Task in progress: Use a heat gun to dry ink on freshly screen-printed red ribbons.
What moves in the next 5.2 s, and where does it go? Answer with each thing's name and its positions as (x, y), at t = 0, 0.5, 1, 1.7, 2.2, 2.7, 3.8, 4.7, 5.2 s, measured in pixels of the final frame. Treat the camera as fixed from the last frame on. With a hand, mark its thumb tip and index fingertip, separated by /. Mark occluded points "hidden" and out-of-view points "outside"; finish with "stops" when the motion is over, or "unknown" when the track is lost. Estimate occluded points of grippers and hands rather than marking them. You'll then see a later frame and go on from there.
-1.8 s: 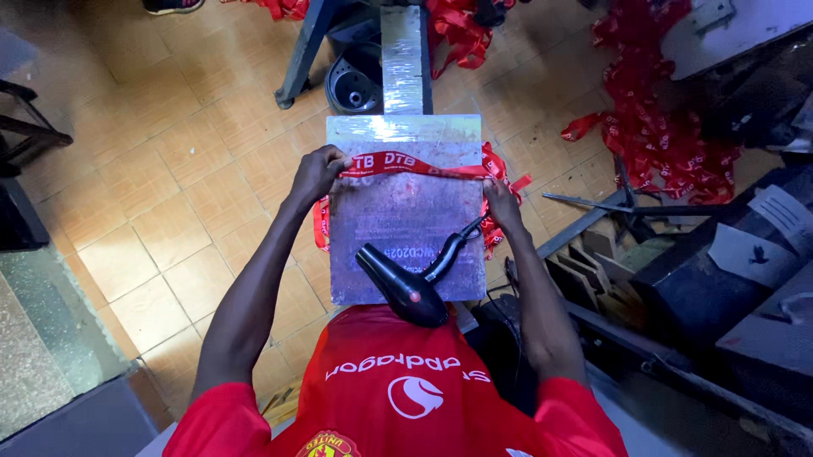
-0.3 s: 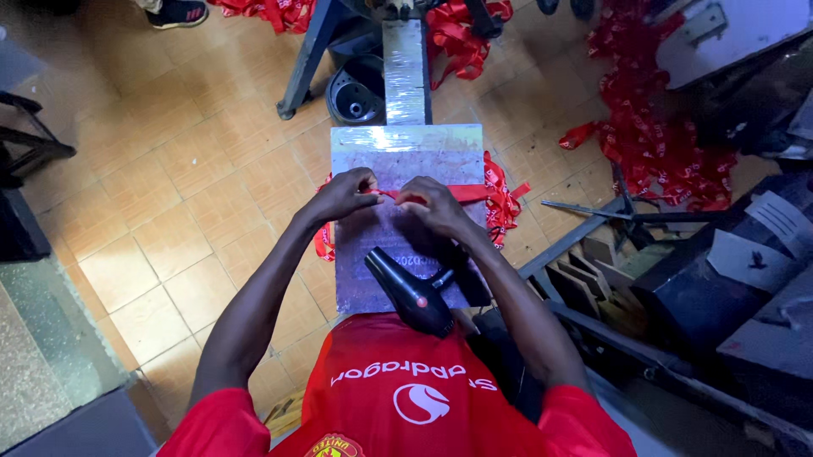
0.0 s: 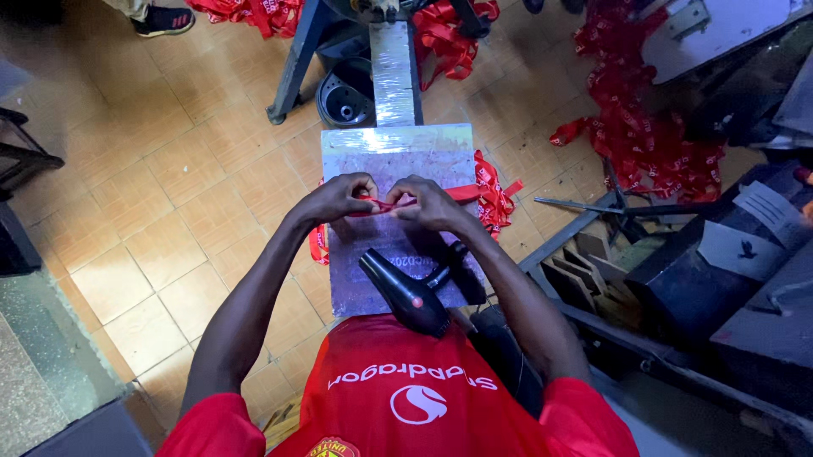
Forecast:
red ribbon with white DTB print: (385, 206) (388, 196) (402, 190) (413, 164) (435, 132) (445, 161) (415, 204) (397, 201) (395, 200)
black hair dryer: (410, 297) (410, 297) (410, 297) (410, 297) (410, 297) (410, 297) (410, 297) (396, 294) (400, 243)
left hand: (379, 211)/(378, 199) (386, 197)/(386, 189) (339, 187)/(338, 180) (262, 154)/(253, 154) (211, 140)/(200, 134) (240, 159)/(237, 160) (291, 218)/(288, 211) (323, 212)/(330, 216) (319, 213)/(321, 217)
right hand: (392, 217)/(391, 203) (397, 204)/(393, 195) (472, 199)/(481, 207) (595, 178)/(593, 165) unknown

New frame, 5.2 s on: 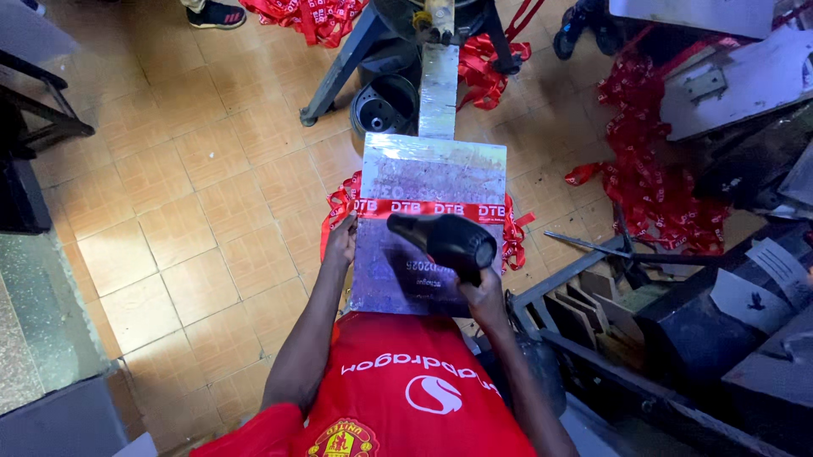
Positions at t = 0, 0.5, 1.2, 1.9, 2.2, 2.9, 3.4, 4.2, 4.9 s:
red ribbon with white DTB print: (429, 208) (434, 206) (393, 211) (391, 209) (394, 211) (413, 209) (425, 212) (404, 209) (416, 210)
black hair dryer: (451, 241) (444, 235) (437, 229) (441, 220) (438, 221) (463, 218) (483, 222) (441, 220) (461, 221)
left hand: (356, 210)/(357, 215) (354, 212)/(352, 218) (347, 212)/(346, 219) (319, 208)/(318, 215) (322, 210)/(320, 216) (321, 211)/(308, 214) (425, 237)/(411, 206) (393, 216)/(376, 191) (375, 196)/(358, 183)
right hand: (462, 286)/(456, 265) (441, 285)/(444, 258) (427, 266)/(436, 256) (432, 256)/(447, 244) (426, 258)/(437, 248) (446, 255)/(459, 247) (466, 254)/(481, 245) (430, 254)/(444, 245) (447, 253)/(463, 244)

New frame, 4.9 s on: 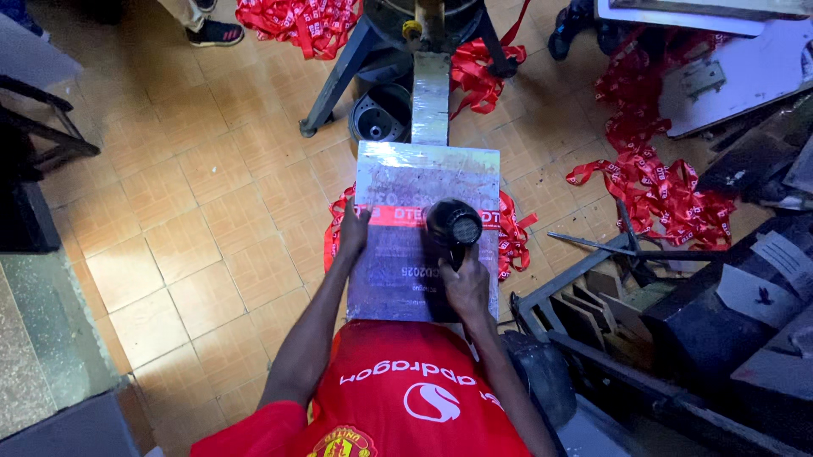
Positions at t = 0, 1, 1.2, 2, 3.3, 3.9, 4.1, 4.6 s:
red ribbon with white DTB print: (413, 216) (399, 214) (458, 216) (400, 212) (448, 211) (426, 210) (426, 211) (457, 213)
black hair dryer: (452, 226) (435, 223) (421, 228) (451, 226) (411, 211) (543, 222) (539, 221) (417, 209)
left hand: (371, 203)/(353, 191) (363, 201)/(360, 201) (361, 207)/(355, 201) (303, 209)/(294, 199) (382, 233)/(366, 210) stops
right hand: (442, 258)/(459, 247) (429, 257)/(446, 246) (418, 262)/(435, 248) (442, 259)/(457, 245) (409, 241)/(426, 234) (517, 247)/(536, 245) (512, 245)/(531, 242) (411, 241)/(427, 227)

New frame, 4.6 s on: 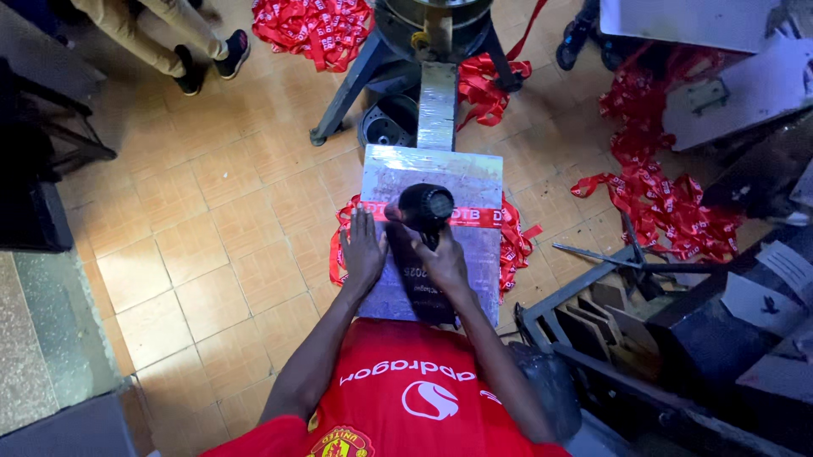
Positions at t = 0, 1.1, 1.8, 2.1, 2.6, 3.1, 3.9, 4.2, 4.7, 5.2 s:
red ribbon with white DTB print: (462, 217) (427, 214) (461, 216) (423, 214) (428, 215) (453, 217) (427, 214) (403, 214) (462, 217) (428, 214)
black hair dryer: (424, 209) (503, 218) (425, 213) (464, 216) (491, 217) (413, 212) (498, 221) (438, 220) (426, 217) (485, 221)
left hand: (385, 234)/(370, 212) (386, 235)/(370, 211) (387, 235)/(371, 212) (386, 235)/(371, 212) (386, 235)/(371, 211) (388, 235)/(372, 214) (386, 235)/(371, 212) (388, 235)/(372, 212) (387, 235)/(371, 212) (370, 222)/(358, 222)
right hand: (417, 240)/(433, 228) (484, 246)/(504, 244) (420, 244)/(437, 232) (453, 246)/(471, 238) (473, 247)/(491, 240) (412, 244)/(428, 233) (480, 248)/(501, 245) (430, 249)/(448, 242) (423, 248)/(441, 240) (471, 248)/(492, 242)

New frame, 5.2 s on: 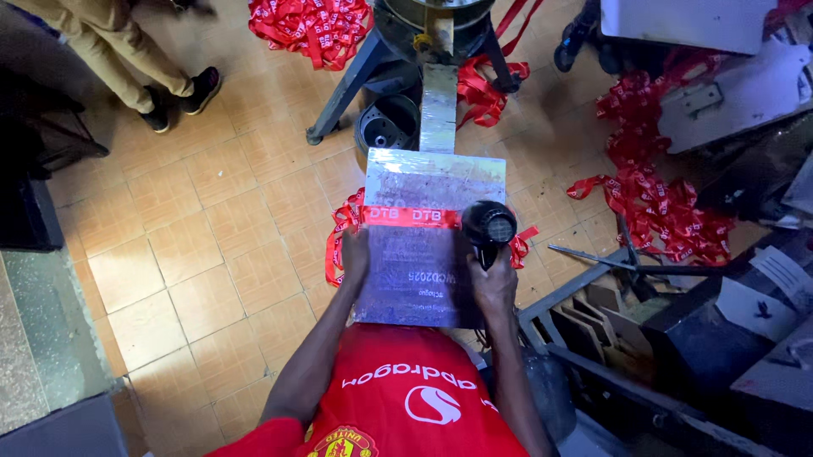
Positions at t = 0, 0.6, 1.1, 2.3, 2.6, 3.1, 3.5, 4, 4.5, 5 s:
red ribbon with white DTB print: (428, 217) (401, 219) (405, 218) (459, 220) (454, 221) (450, 219) (423, 220) (431, 219) (402, 218) (407, 217)
black hair dryer: (486, 226) (440, 228) (467, 228) (418, 223) (413, 223) (409, 223) (476, 232) (540, 235) (439, 216) (443, 218)
left hand: (370, 225)/(358, 225) (355, 218)/(355, 222) (282, 209)/(283, 217) (371, 216)/(371, 224) (363, 218)/(361, 225) (358, 217)/(353, 224) (358, 220)/(351, 224) (356, 220)/(349, 224) (376, 224)/(373, 211) (401, 240)/(384, 215)
right hand: (472, 253)/(493, 247) (435, 260)/(452, 250) (454, 253)/(473, 247) (414, 251)/(431, 244) (410, 252)/(426, 244) (407, 255)/(423, 248) (462, 258)/(479, 254) (512, 256)/(529, 259) (429, 246)/(446, 239) (434, 250)/(452, 243)

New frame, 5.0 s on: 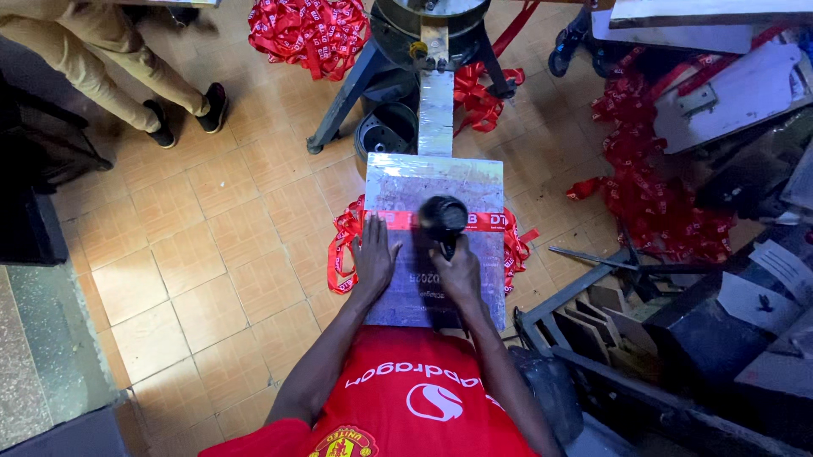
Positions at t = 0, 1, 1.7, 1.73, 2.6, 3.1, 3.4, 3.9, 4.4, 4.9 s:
red ribbon with white DTB print: (406, 221) (419, 222) (412, 221) (415, 221) (404, 222) (466, 223) (428, 222) (431, 222) (460, 225) (426, 223)
black hair dryer: (442, 220) (459, 225) (449, 222) (455, 222) (445, 220) (430, 223) (476, 222) (508, 222) (422, 221) (483, 231)
left hand: (402, 243)/(384, 219) (393, 241)/(383, 221) (385, 240)/(377, 222) (385, 240)/(377, 221) (388, 240)/(379, 220) (387, 240)/(378, 221) (386, 240)/(378, 220) (386, 240)/(378, 221) (387, 241)/(378, 221) (369, 226)/(373, 234)
right hand: (435, 251)/(451, 245) (448, 255)/(463, 248) (441, 249)/(458, 245) (446, 251)/(463, 246) (437, 252)/(452, 240) (428, 254)/(443, 242) (462, 253)/(480, 244) (487, 251)/(505, 249) (418, 254)/(433, 244) (466, 258)/(481, 251)

